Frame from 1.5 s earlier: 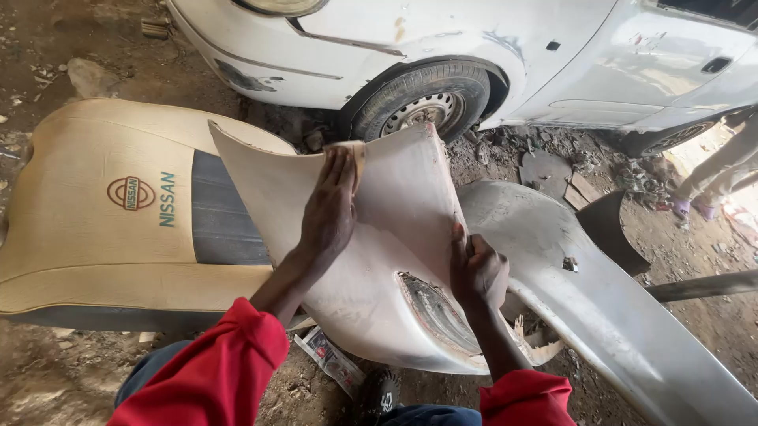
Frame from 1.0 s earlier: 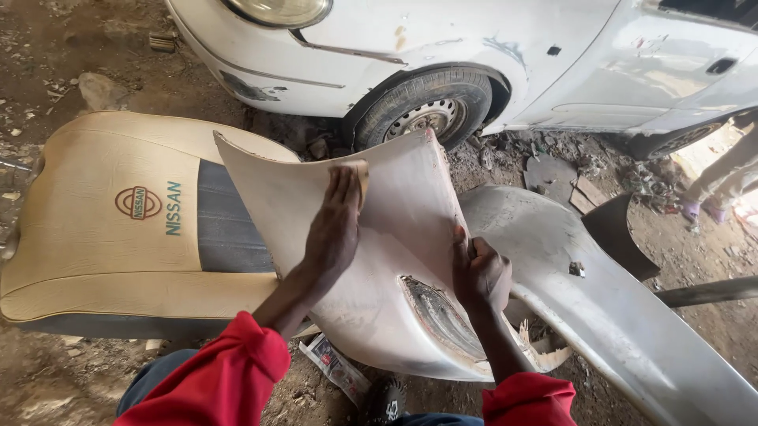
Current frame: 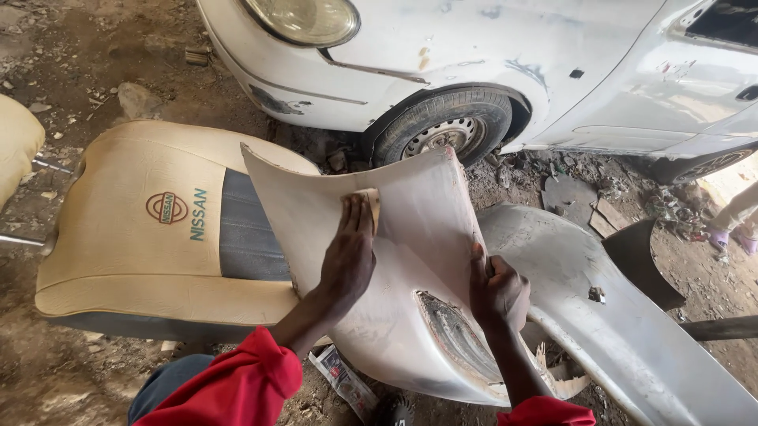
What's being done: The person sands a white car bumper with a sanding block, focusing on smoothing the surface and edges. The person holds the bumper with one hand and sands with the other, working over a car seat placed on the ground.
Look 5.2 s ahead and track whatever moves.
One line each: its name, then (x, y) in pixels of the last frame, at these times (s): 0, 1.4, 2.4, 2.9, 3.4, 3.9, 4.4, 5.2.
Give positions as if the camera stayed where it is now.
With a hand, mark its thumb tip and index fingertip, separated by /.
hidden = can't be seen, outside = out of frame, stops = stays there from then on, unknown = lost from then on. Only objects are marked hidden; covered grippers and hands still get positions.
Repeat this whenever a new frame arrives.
folded tan sandpaper: (365, 202) (351, 190) (349, 195) (347, 193) (325, 184) (320, 180) (322, 182) (331, 186)
left hand: (363, 244)/(365, 206) (347, 228)/(352, 190) (343, 233)/(353, 195) (341, 230)/(348, 196) (323, 218)/(324, 184) (319, 215)/(317, 179) (322, 217)/(322, 181) (331, 219)/(333, 184)

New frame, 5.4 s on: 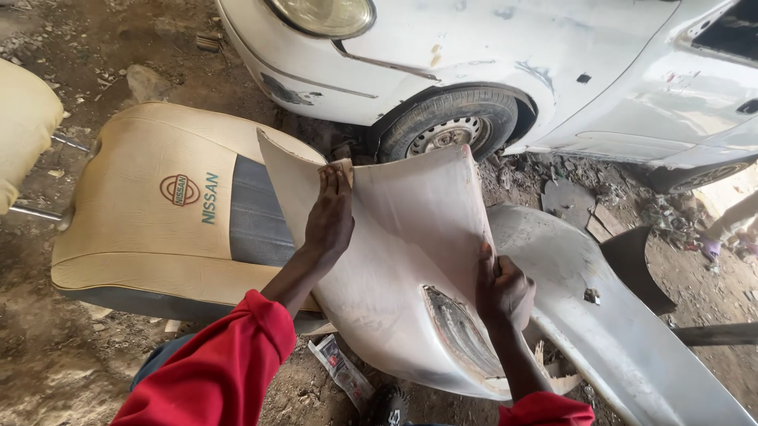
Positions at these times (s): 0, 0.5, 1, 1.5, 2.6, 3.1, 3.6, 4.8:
white car bumper with fog-light recess: (400, 270) (401, 271) (405, 270) (422, 271) (459, 294) (463, 296) (463, 297) (455, 295)
folded tan sandpaper: (340, 172) (346, 178) (382, 195) (405, 197) (468, 180) (474, 173) (474, 181) (470, 163)
left hand: (338, 207)/(339, 171) (343, 216)/(345, 178) (372, 237)/(383, 199) (387, 248)/(409, 206) (446, 215)/(469, 185) (449, 215)/(472, 178) (452, 217)/(469, 188) (456, 195)/(467, 171)
right hand: (489, 246)/(489, 276) (489, 247)/(491, 279) (483, 247)/(489, 279) (485, 245)/(493, 281) (505, 265)/(500, 288) stops

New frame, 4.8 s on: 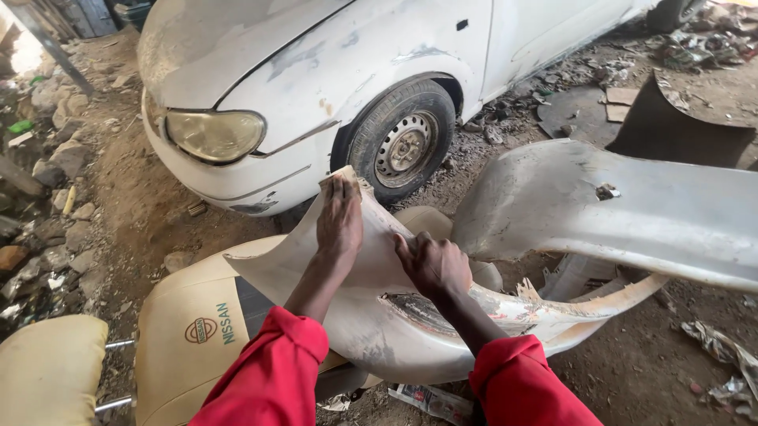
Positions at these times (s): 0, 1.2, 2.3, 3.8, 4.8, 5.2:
white car bumper with fog-light recess: (373, 290) (370, 290) (369, 288) (388, 292) (357, 289) (357, 290)
folded tan sandpaper: (341, 179) (346, 192) (350, 189) (375, 243) (309, 267) (311, 280)
left hand: (348, 208)/(346, 185) (350, 222)/(350, 197) (357, 222)/(354, 197) (375, 277)/(381, 240) (311, 304)/(305, 268) (302, 311)/(316, 283)

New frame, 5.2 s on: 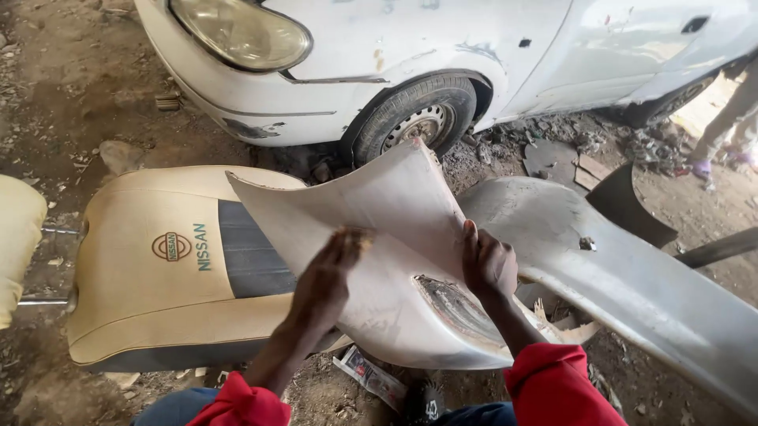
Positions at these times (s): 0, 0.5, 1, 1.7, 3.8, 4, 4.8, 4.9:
white car bumper with fog-light recess: (393, 263) (390, 266) (386, 260) (395, 257) (419, 255) stops
folded tan sandpaper: (356, 239) (278, 214) (285, 222) (373, 246) (385, 256) (386, 256) (392, 249) (393, 248)
left hand: (338, 267)/(359, 244) (279, 230)/(286, 216) (282, 232)/(291, 219) (363, 275)/(376, 247) (368, 302)/(386, 245) (368, 301)/(386, 246) (376, 286)/(391, 240) (381, 288)/(392, 242)

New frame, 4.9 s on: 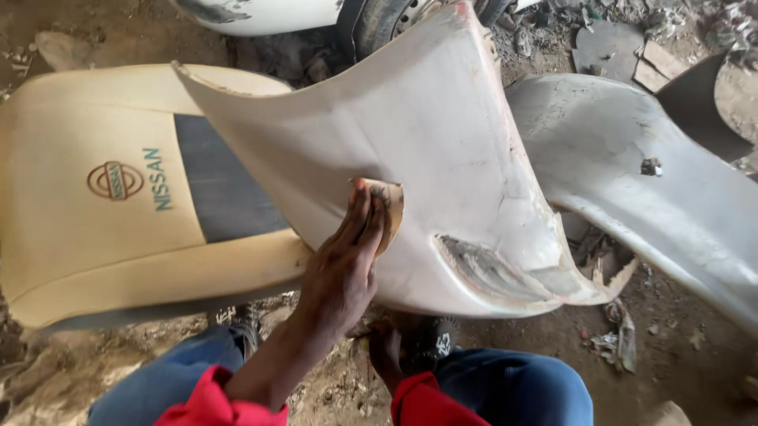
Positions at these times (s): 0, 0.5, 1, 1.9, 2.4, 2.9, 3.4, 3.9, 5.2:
white car bumper with fog-light recess: (426, 201) (426, 201) (426, 201) (416, 216) (407, 228) (409, 220) (402, 210) (405, 214) (394, 222)
folded tan sandpaper: (383, 207) (385, 217) (384, 215) (374, 206) (419, 216) (386, 198) (346, 182) (377, 187) (486, 216)
long printed paper strip with purple label: hidden (348, 377) (336, 376) (336, 368) stops
left hand: (366, 259)/(380, 200) (359, 268)/(382, 218) (362, 267)/(378, 211) (367, 250)/(373, 204) (404, 258)/(432, 229) (370, 228)/(385, 198) (348, 228)/(353, 194) (356, 239)/(377, 192) (403, 279)/(352, 276)
right hand: (373, 348)/(363, 334) (387, 365)/(374, 368) (377, 374)/(353, 352) (498, 196)/(516, 219) (493, 214)/(531, 223) (488, 200)/(523, 215) (484, 195)/(520, 214) (479, 200)/(518, 188) (483, 231)/(510, 219)

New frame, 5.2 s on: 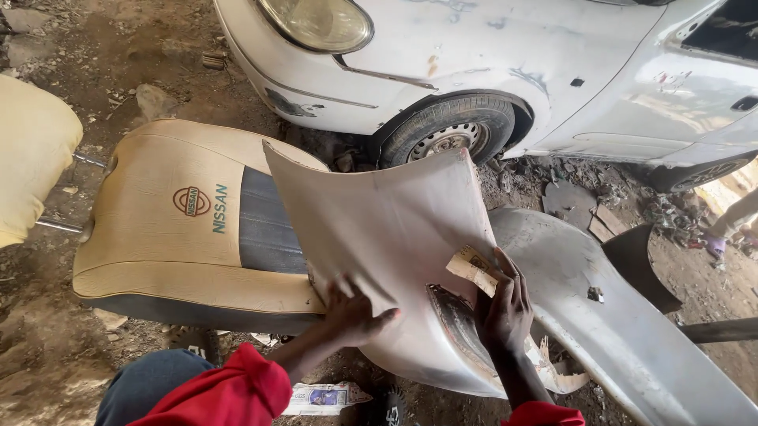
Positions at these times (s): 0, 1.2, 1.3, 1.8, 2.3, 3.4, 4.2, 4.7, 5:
left hand: (404, 315)/(358, 311) (357, 283)/(345, 240) (366, 270)/(371, 233) (371, 294)/(350, 234) (365, 269)/(328, 220) (369, 268)/(377, 243) (409, 249)/(397, 198) (389, 234)/(353, 200) (383, 244)/(343, 212)

